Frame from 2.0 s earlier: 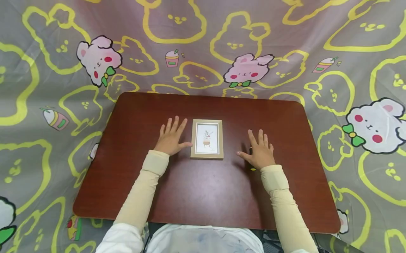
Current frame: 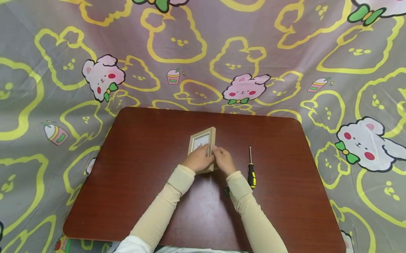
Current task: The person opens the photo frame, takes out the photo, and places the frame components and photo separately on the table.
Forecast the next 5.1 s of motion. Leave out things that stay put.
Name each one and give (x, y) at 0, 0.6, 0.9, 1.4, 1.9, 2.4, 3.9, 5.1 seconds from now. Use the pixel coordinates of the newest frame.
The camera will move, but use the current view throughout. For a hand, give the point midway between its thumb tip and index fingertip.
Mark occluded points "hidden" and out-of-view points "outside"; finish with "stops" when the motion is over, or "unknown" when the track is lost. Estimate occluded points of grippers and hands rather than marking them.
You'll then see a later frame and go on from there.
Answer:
wooden photo frame: (202, 149) (201, 146) (199, 145) (196, 148) (202, 150) (205, 153) (203, 161) (203, 161)
black and yellow screwdriver: (251, 168) (251, 168) (251, 168) (251, 168) (251, 168) (251, 168) (251, 168) (209, 152)
brown backing board with stand: hidden hidden hidden (198, 147) (202, 149) (204, 151) (200, 158) (200, 158)
left hand: (212, 148) (207, 149) (199, 148) (192, 144) (192, 144) (190, 148) (193, 158) (193, 161)
right hand: (213, 149) (205, 148) (207, 149) (208, 159) (210, 160) (215, 160) (230, 160) (228, 166)

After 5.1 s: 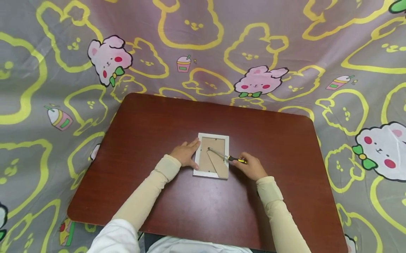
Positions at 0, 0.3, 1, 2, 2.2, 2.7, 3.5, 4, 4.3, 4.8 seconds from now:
black and yellow screwdriver: (229, 157) (223, 156) (222, 152) (206, 143) (202, 144) (208, 143) (217, 140) (215, 135) (216, 138) (214, 144)
right hand: (236, 163) (231, 161) (230, 155) (210, 140) (203, 138) (192, 142) (219, 137) (217, 125) (218, 125) (213, 125)

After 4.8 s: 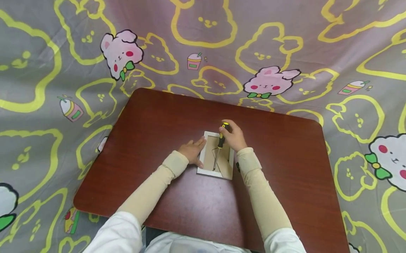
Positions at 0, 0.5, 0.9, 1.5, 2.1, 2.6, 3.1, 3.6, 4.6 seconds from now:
black and yellow screwdriver: (221, 143) (219, 144) (218, 144) (217, 148) (217, 155) (225, 155) (235, 149) (222, 155) (222, 155)
right hand: (220, 124) (219, 124) (218, 125) (216, 134) (212, 151) (220, 153) (235, 149) (220, 167) (217, 171)

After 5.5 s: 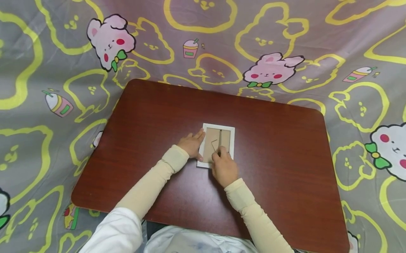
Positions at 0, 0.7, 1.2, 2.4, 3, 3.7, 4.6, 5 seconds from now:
black and yellow screwdriver: (219, 149) (227, 129) (229, 124) (224, 128) (195, 140) (206, 137) (239, 139) (247, 127)
right hand: (215, 162) (228, 130) (230, 123) (216, 125) (187, 141) (197, 136) (236, 132) (245, 127)

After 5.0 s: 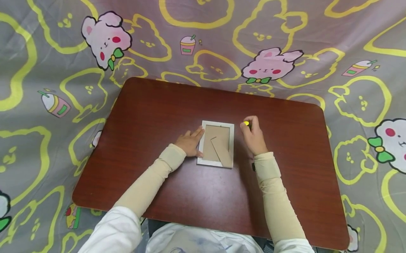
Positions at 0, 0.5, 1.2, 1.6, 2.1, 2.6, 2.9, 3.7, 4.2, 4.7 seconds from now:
wooden photo frame: (216, 144) (216, 144) (216, 144) (216, 145) (216, 144) (218, 144) (217, 143) (213, 140) (211, 139) (208, 137)
black and yellow screwdriver: (246, 124) (262, 142) (275, 160) stops
brown backing board with stand: (216, 144) (216, 144) (216, 144) (221, 149) (221, 150) (224, 149) (222, 143) (216, 140) (213, 139) (210, 135)
left hand: (203, 143) (203, 143) (204, 144) (204, 144) (204, 144) (212, 145) (228, 149) (229, 149) (225, 147) (220, 142)
right hand: (244, 124) (265, 141) (240, 145) (230, 147) (231, 147) (232, 147) (232, 146) (229, 140) (226, 140) (226, 143)

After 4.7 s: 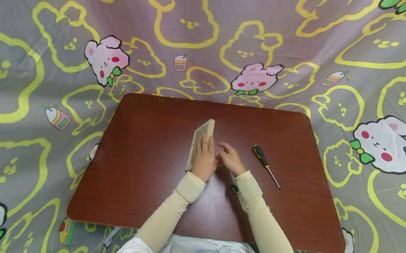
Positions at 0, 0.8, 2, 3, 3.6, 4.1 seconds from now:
wooden photo frame: (201, 144) (215, 135) (214, 147) (215, 154) (216, 153) (201, 135)
white photo with a deer drawing: hidden hidden (213, 147) (215, 154) (220, 152) (220, 152)
brown backing board with stand: (200, 139) hidden hidden hidden (206, 174) (206, 174)
left hand: (212, 149) (213, 144) (198, 148) (200, 153) (201, 152) (187, 135)
right hand: (218, 149) (218, 149) (226, 157) (227, 162) (229, 158) (205, 154)

